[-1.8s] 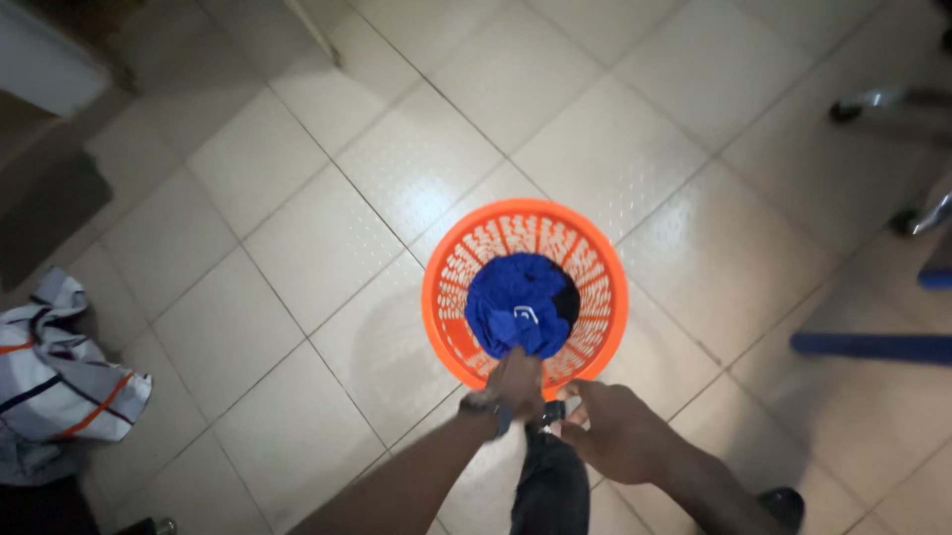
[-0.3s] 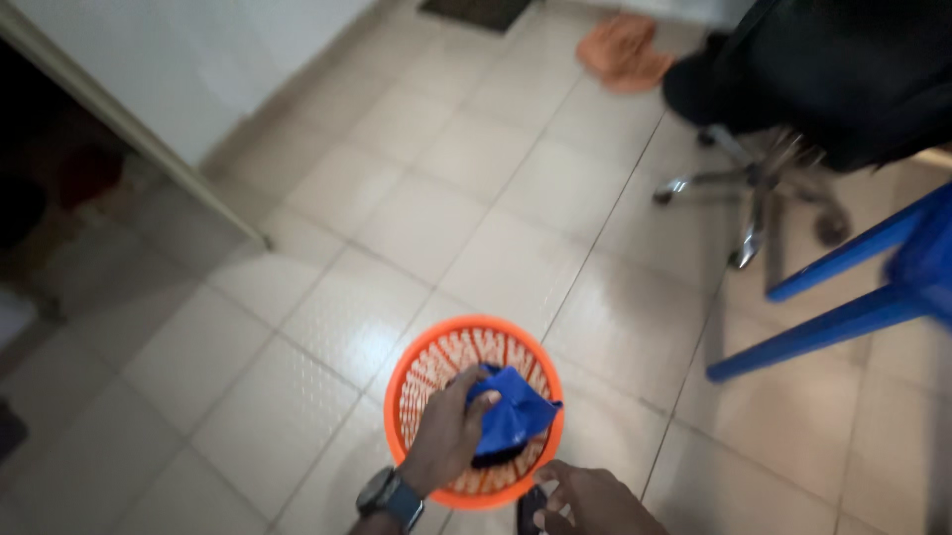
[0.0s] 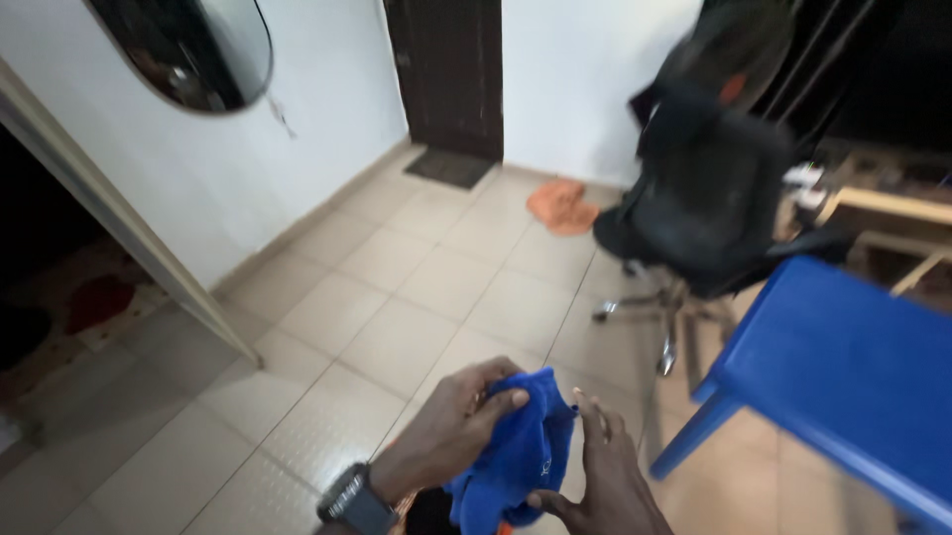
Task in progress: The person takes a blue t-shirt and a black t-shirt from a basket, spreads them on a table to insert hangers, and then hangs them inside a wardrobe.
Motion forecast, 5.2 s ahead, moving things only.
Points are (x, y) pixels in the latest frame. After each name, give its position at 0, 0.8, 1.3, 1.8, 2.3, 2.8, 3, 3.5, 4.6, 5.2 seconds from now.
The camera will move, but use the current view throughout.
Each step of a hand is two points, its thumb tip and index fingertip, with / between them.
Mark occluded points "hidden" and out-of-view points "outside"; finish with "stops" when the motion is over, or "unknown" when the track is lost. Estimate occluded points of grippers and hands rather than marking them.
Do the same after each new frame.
blue printed t-shirt: (513, 453) outside outside outside outside outside outside outside outside (939, 418)
left hand: (521, 395)/(525, 399) outside outside outside outside outside outside (829, 333)/(834, 335) (872, 470)/(911, 473) outside
right hand: (536, 503)/(579, 395) outside unknown

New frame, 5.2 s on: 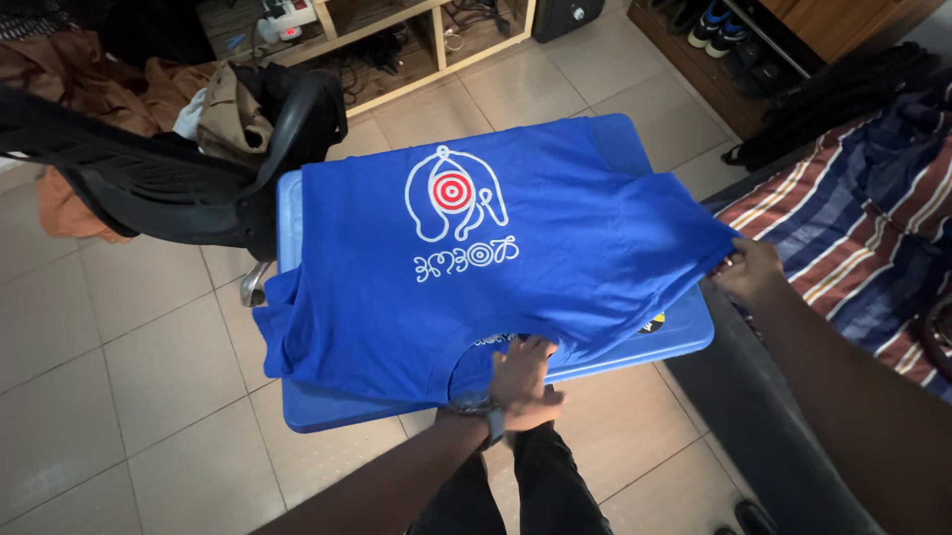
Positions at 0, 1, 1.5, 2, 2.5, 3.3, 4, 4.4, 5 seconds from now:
blue printed t-shirt: (469, 245) (467, 246) (475, 243) (456, 250) (452, 253) (464, 246) (479, 263) stops
left hand: (559, 401)/(553, 347) (291, 333)/(251, 321) (271, 288)/(269, 302) (256, 263)/(256, 274) (223, 266)/(219, 264) (548, 371)/(533, 348) (575, 426)/(591, 386) (566, 318)/(569, 311) (359, 227)/(321, 223)
right hand: (734, 236)/(720, 235) (580, 303)/(614, 263) (328, 376)/(313, 349) (283, 380)/(243, 370) (280, 389)/(256, 393) (686, 227)/(724, 249) (720, 291)/(721, 282) (702, 206)/(702, 191) (622, 192)/(642, 208)

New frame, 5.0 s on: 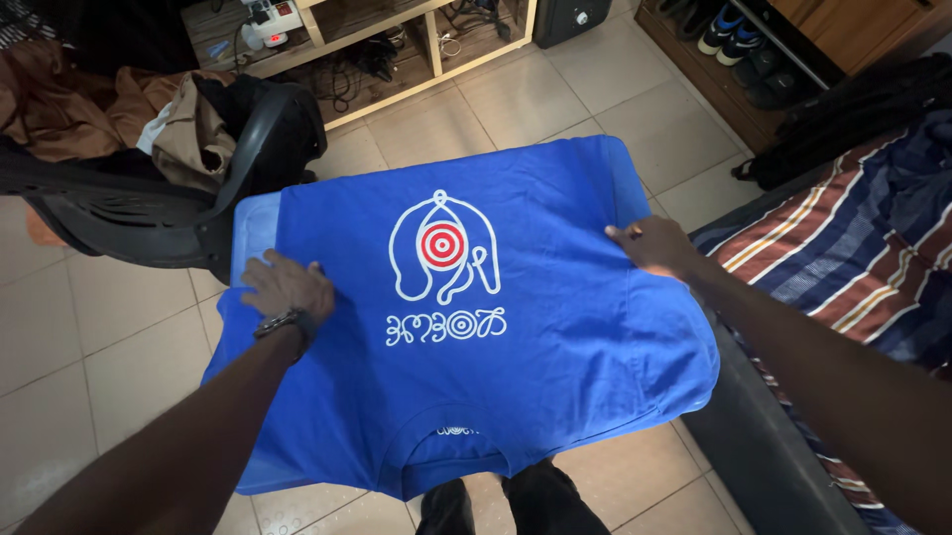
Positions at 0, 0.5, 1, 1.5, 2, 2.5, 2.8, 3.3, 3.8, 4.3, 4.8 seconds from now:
left hand: (315, 266)/(273, 261) (280, 279)/(260, 281) (278, 276)/(256, 290) (285, 277)/(245, 274) (353, 310)/(317, 269) (392, 264)/(368, 223) (313, 223)/(274, 203) (283, 211)/(270, 213) (403, 238)/(381, 203) (374, 321)/(350, 281) (264, 383)/(217, 349)
right hand: (609, 230)/(632, 247) (645, 226)/(638, 241) (616, 247)/(620, 242) (614, 230)/(626, 226) (541, 287)/(566, 236) (491, 243)/(492, 197) (601, 156)/(618, 148) (620, 148)/(634, 156) (487, 242)/(493, 193) (465, 300)/(484, 251) (582, 346)/(608, 303)

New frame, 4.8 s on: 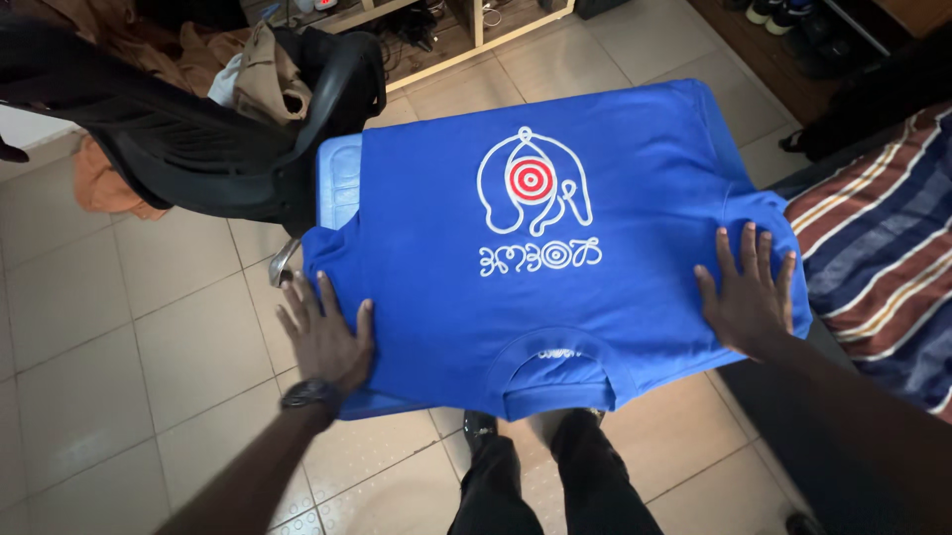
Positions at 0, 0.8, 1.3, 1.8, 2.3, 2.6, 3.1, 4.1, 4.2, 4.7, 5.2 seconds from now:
left hand: (375, 305)/(329, 271) (297, 476)/(244, 454) outside unknown
right hand: (692, 275)/(719, 231) (625, 372)/(636, 327) outside unknown

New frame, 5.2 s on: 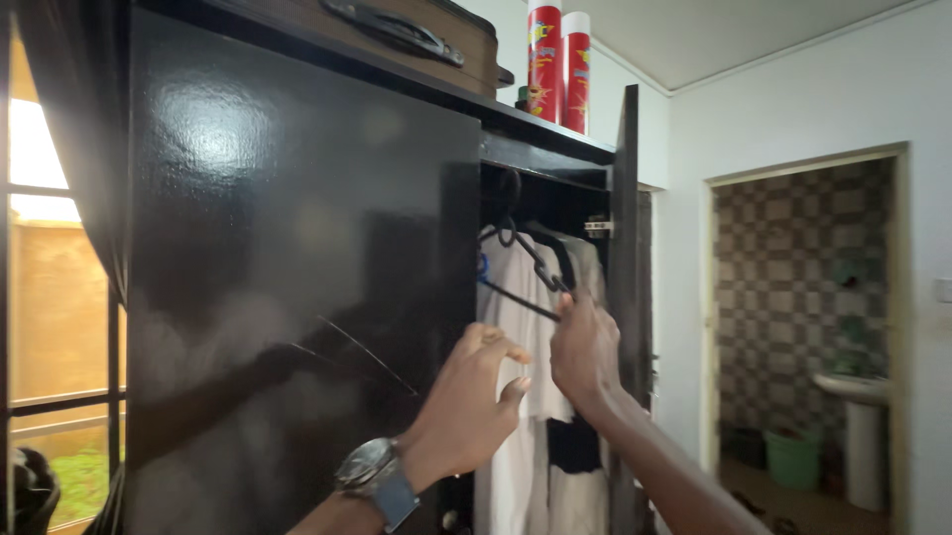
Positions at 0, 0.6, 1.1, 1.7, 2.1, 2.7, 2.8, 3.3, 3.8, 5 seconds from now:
black plastic hanger: (510, 260) outside outside hidden hidden hidden hidden hidden hidden hidden
glossy black wardrobe door: (628, 342) (601, 450) (535, 464) outside hidden hidden hidden hidden hidden hidden
left hand: (524, 383)/(525, 359) (666, 495)/(649, 438) (510, 476)/(519, 431) outside unknown
right hand: (565, 300)/(567, 313) outside outside unknown

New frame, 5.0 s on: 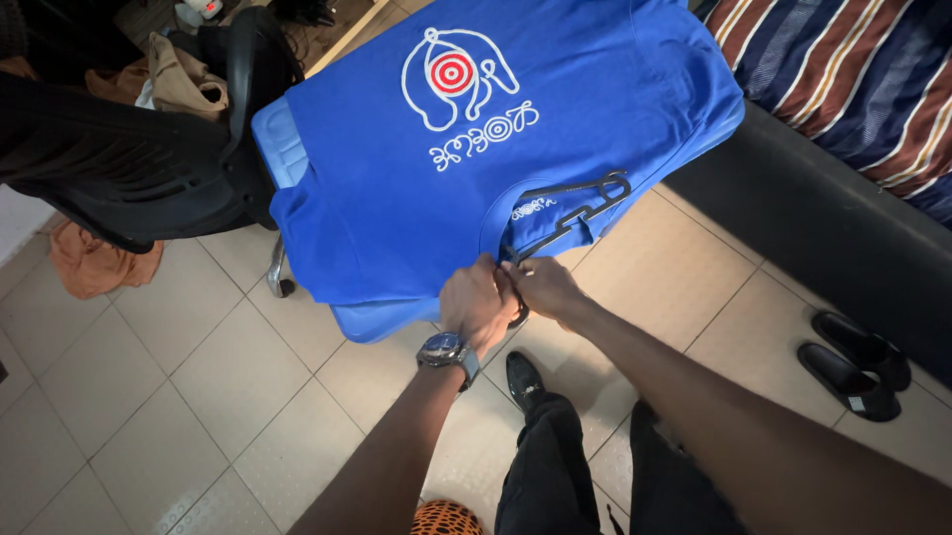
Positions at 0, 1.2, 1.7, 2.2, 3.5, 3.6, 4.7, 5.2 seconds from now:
blue printed t-shirt: (479, 134) (479, 127) (481, 124) (478, 122) (510, 128) (506, 107) hidden hidden
black plastic hanger: (509, 253) (531, 238) (523, 237) (539, 244) (567, 230) (556, 185) hidden hidden
left hand: (501, 270)/(491, 282) (520, 270)/(551, 234) (501, 276)/(530, 245) (556, 249)/(570, 227) (620, 408)/(593, 391) (627, 424)/(598, 406) unknown
right hand: (507, 264)/(514, 283) (615, 219)/(633, 196) (626, 201)/(629, 183) (609, 222)/(607, 212) (582, 256)/(577, 233) (565, 211)/(563, 202) unknown

